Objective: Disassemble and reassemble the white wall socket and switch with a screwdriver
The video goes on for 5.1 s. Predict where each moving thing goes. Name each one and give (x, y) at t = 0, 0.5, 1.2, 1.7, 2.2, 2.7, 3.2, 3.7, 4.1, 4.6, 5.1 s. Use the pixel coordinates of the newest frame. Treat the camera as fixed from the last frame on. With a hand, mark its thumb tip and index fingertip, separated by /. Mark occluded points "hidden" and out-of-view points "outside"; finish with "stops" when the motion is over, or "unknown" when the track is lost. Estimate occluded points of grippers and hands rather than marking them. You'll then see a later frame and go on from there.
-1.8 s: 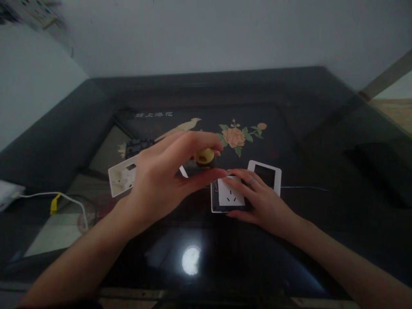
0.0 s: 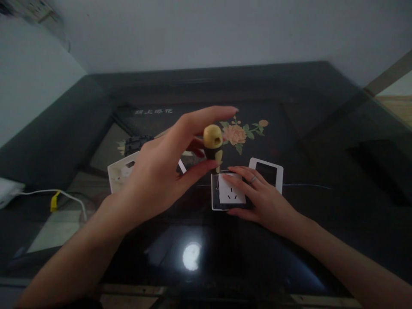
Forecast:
yellow and black screwdriver: (213, 149) (217, 157) (217, 154) (219, 159) (217, 151) (212, 152) (209, 152) (218, 159) (212, 155) (214, 157) (211, 161)
left hand: (211, 162)/(234, 110) (221, 164)/(238, 132) (228, 172)/(258, 112) (220, 166)/(245, 137) (217, 166)/(239, 126) (214, 162)/(239, 124) (208, 164)/(242, 114) (216, 172)/(257, 118) (212, 167)/(255, 106) (214, 176)/(244, 115) (215, 177)/(247, 119)

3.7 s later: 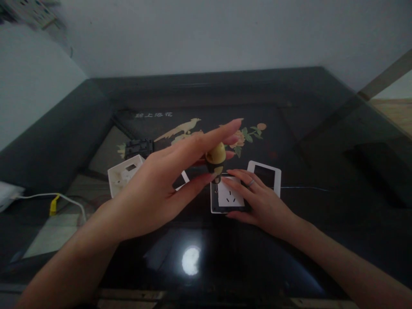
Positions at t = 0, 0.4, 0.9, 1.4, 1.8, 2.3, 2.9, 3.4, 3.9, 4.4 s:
yellow and black screwdriver: (216, 164) (210, 160) (213, 162) (210, 165) (212, 170) (191, 150) (141, 141) (142, 188) (154, 195) (149, 200)
socket module with white face and black back: (230, 193) (230, 193) (230, 193) (230, 193) (230, 193) (230, 193) (230, 193) (230, 193) (230, 193) (229, 184)
left hand: (215, 176)/(253, 125) (211, 171)/(250, 114) (212, 179)/(241, 122) (213, 180)/(244, 125) (220, 183)/(239, 145) (210, 164)/(209, 133) (156, 151)/(143, 123) (139, 194)/(129, 198) (149, 202)/(145, 197) (179, 199)/(188, 192)
right hand: (228, 210)/(221, 180) (228, 211)/(221, 180) (227, 211)/(221, 180) (228, 211)/(222, 179) (228, 211)/(223, 180) (229, 213)/(222, 182) (236, 202)/(222, 186) (235, 200)/(215, 185) (230, 199)/(211, 182) (233, 190)/(218, 174)

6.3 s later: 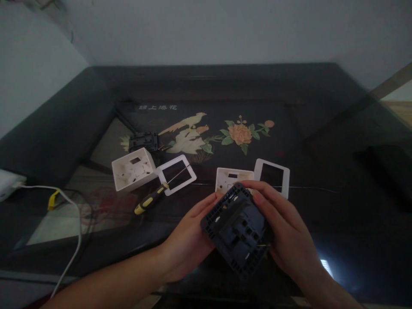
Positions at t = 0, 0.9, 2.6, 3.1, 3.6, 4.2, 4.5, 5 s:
socket module with white face and black back: (237, 230) (237, 232) (229, 241) (261, 201) (292, 172) (264, 165) (252, 157) (207, 132)
white square mounting box: (233, 180) (233, 180) (233, 180) (233, 180) (233, 180) (233, 180) (233, 180) (215, 190)
white square cover frame: (272, 178) (272, 178) (272, 178) (272, 178) (272, 178) (261, 176) (249, 168) (203, 147)
small metal screw: (263, 245) hidden hidden (195, 195) hidden hidden hidden hidden
left hand: (234, 201)/(235, 197) (241, 212)/(247, 220) unknown
right hand: (249, 191)/(236, 185) (256, 195)/(240, 188) (246, 259)/(238, 203) (286, 193)/(276, 173) (301, 171)/(311, 146) (264, 169)/(267, 150) (251, 158)/(255, 140) (206, 134)/(207, 116)

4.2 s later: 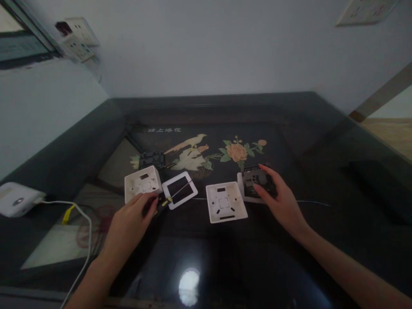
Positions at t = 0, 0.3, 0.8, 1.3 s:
socket module with white face and black back: (257, 180) (246, 173) (207, 152) (188, 148)
white square mounting box: (226, 203) (226, 203) (211, 204) (197, 194)
white square cover frame: (252, 189) (242, 182) (205, 165) (193, 160)
left hand: (155, 201)/(157, 197) (168, 206)/(173, 199) (215, 229)/(225, 216) (207, 214)/(213, 196)
right hand: (257, 183)/(259, 167) (246, 174)/(248, 158) (206, 153)/(206, 138) (185, 143)/(187, 137)

